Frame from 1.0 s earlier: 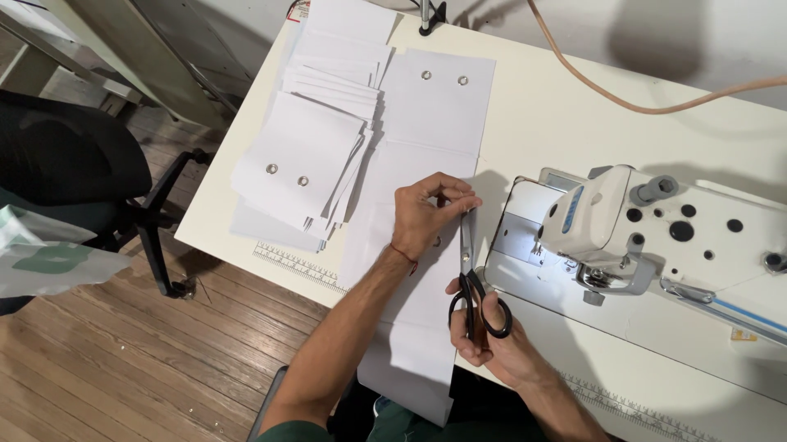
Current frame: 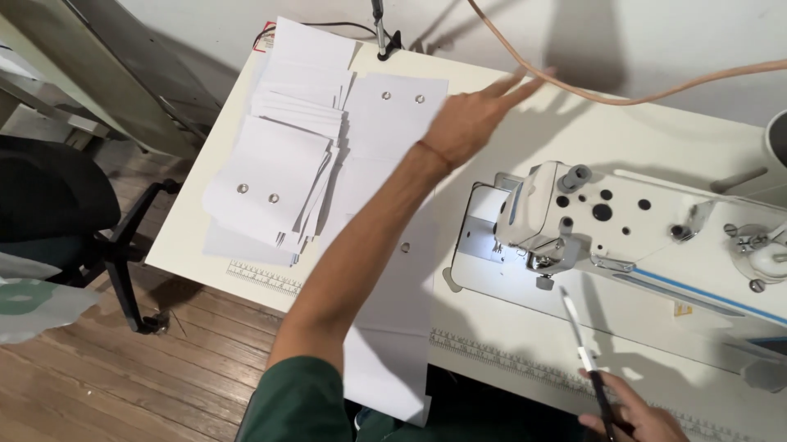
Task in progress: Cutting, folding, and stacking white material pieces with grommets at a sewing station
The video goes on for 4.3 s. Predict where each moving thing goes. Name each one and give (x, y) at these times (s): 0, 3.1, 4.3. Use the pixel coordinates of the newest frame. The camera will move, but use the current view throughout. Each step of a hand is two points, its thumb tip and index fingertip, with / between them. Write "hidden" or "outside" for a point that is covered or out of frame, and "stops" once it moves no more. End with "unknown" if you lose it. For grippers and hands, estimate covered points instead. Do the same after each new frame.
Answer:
black-handled scissors: (590, 366) hidden (594, 291)
long white panel with two grommets: (391, 307) (433, 355) (426, 266)
left hand: (486, 96)/(550, 75) (356, 364)/(360, 331) (466, 309)/(472, 254)

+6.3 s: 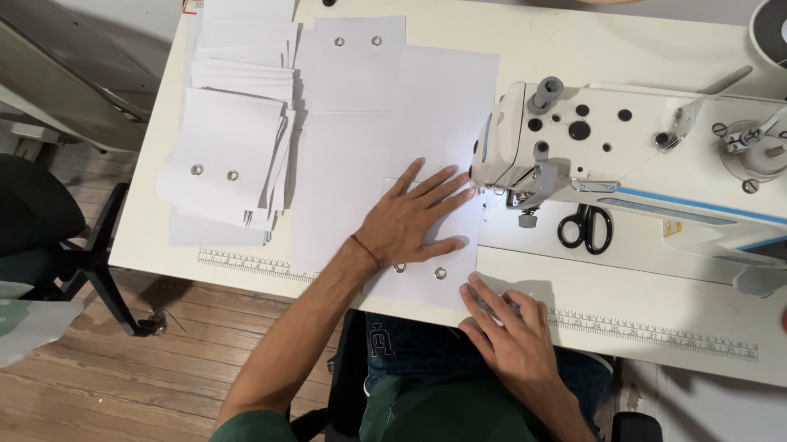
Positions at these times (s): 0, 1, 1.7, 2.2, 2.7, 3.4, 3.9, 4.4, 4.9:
right hand: (462, 324)/(462, 289) (483, 312)/(482, 275) (541, 215)/(537, 201) (680, 300)/(744, 284) (685, 297)/(714, 288) (685, 297)/(736, 286) (693, 298)/(713, 286) (695, 297)/(743, 285) (481, 332)/(481, 304)

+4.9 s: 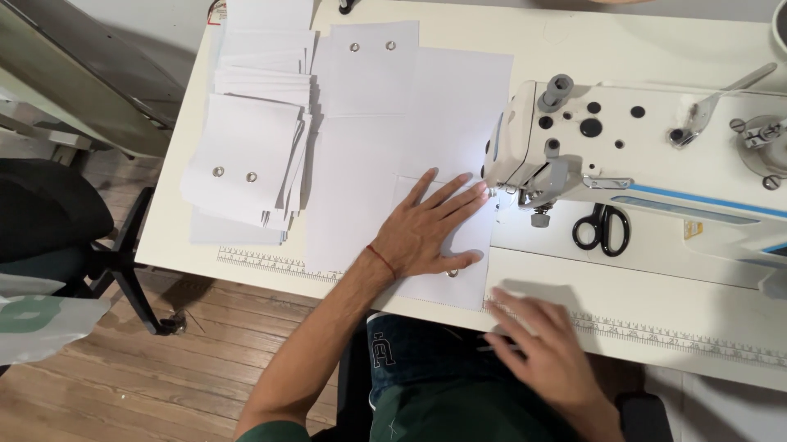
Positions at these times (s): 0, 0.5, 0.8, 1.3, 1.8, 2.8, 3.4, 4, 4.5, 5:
long white panel with two grommets: (453, 177) (451, 172) (451, 168) (451, 167) (449, 168) (448, 169) (450, 166) (450, 157) (452, 151) (453, 142)
left hand: (480, 252)/(486, 193) (480, 249)/(484, 188) (482, 246)/(484, 187) (483, 241)/(483, 185) (484, 292)/(475, 265) (476, 279)/(472, 269) (476, 267)/(482, 205) (472, 280)/(484, 189) (469, 281)/(485, 183) (465, 274)/(481, 179)
right hand: (492, 333)/(493, 304) (477, 326)/(476, 302) (491, 324)/(497, 296) (475, 311)/(484, 277) (484, 309)/(490, 265) (482, 310)/(483, 280) (479, 308)/(478, 287) (480, 302)/(480, 282) (481, 299)/(480, 274) (481, 291)/(481, 266)

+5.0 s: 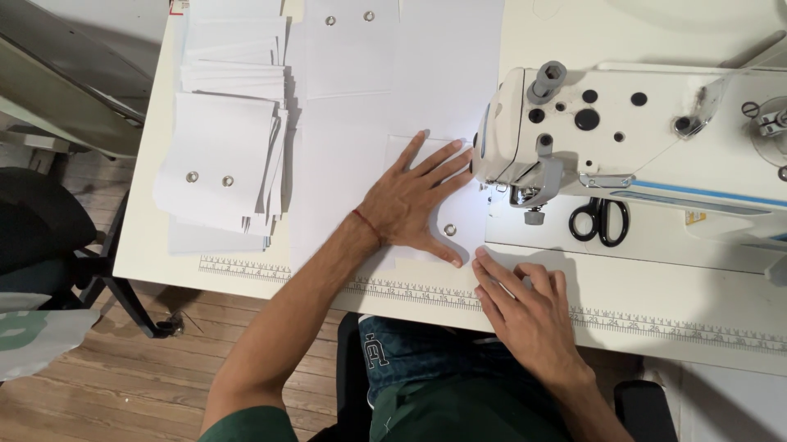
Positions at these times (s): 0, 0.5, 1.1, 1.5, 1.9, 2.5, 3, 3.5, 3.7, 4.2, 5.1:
long white panel with two grommets: (441, 133) (442, 123) (444, 118) (444, 117) (445, 115) (444, 111) (445, 106) (450, 97) (452, 94) (448, 86) (449, 72)
left hand: (459, 273)/(473, 171) (466, 252)/(470, 169) (466, 241)/(484, 156) (467, 211)/(474, 164) (462, 241)/(473, 165) (475, 246)/(486, 159) (475, 240)/(493, 150) (481, 226)/(479, 159) (484, 224)/(472, 161) (475, 210)/(493, 135) (477, 194)/(463, 138)
right hand: (477, 290)/(476, 264) (478, 281)/(475, 253) (484, 269)/(478, 240) (469, 275)/(466, 236) (479, 274)/(477, 240) (478, 269)/(476, 238) (479, 262)/(479, 230) (478, 255)/(481, 222) (478, 252)/(481, 217) (531, 274)/(540, 236) (704, 281)/outside

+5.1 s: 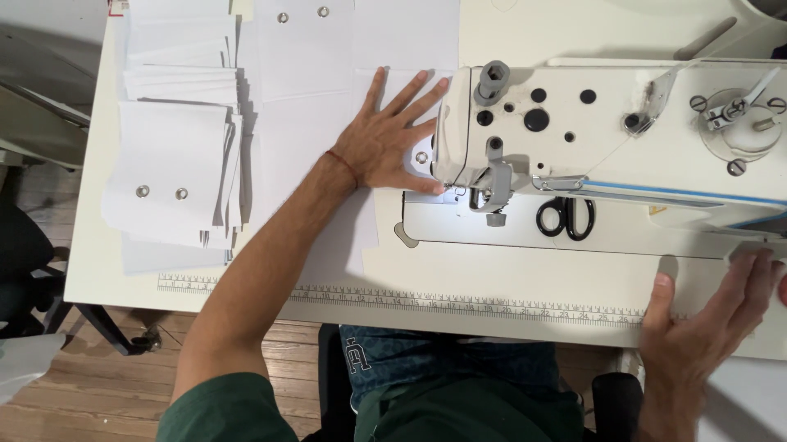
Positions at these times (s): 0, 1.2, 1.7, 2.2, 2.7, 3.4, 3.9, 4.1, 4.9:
black-handled scissors: (566, 214) (566, 214) (578, 232) (587, 246) (487, 326) (393, 302) (415, 312) (422, 312) (434, 313)
long white panel with two grommets: (406, 70) (407, 65) (412, 63) (398, 52) (250, 108) (257, 145) (287, 162) (294, 162) (304, 162)
left hand: (442, 195)/(426, 137) (442, 181)/(444, 106) (400, 105)/(366, 43) (371, 75)/(364, 48) (216, 138)/(190, 116) (216, 174)/(194, 154) (254, 188)/(231, 166) (263, 188)/(241, 166) (278, 194)/(254, 169)
right hand: (667, 272)/(749, 256) (648, 277)/(684, 257) (564, 273)/(582, 282) (609, 304)/(627, 267) (502, 377)/(472, 358) (408, 342)/(389, 348) (418, 381)/(408, 361) (422, 366)/(415, 359) (427, 370)/(431, 360)

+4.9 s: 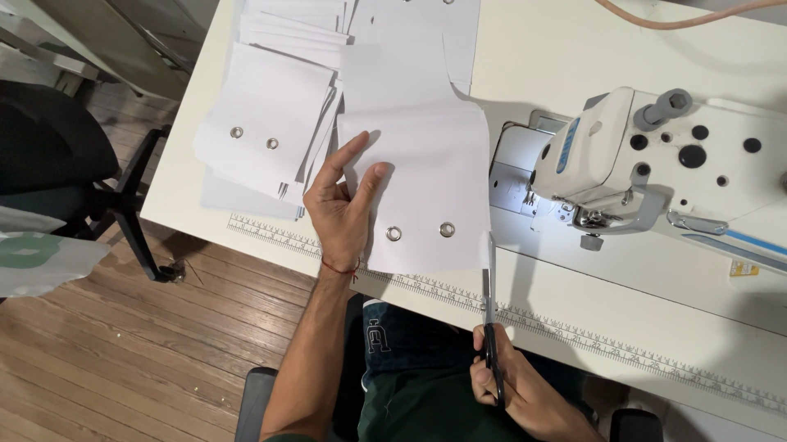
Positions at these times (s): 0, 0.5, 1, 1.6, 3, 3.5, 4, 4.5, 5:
black-handled scissors: (489, 316) (494, 322) (495, 319) (502, 322) (506, 328) stops
long white panel with two grommets: (413, 141) (424, 149) (424, 150) (431, 165) (430, 207) (433, 213) (436, 217) (438, 228) (440, 236)
left hand: (382, 165)/(364, 137) (389, 181)/(371, 153) (390, 186)/(372, 158) (401, 201)/(385, 171) (404, 246)/(384, 205) (406, 251)/(389, 212) (408, 257)/(390, 217) (409, 268)/(391, 227) (410, 273)/(393, 232)
right hand: (473, 368)/(474, 359) (488, 382)/(485, 382) (473, 367)/(478, 362) (487, 387)/(480, 366) (486, 392)/(467, 325) (481, 387)/(471, 328) (478, 385)/(464, 329) (482, 385)/(470, 326) (489, 393)/(467, 325)

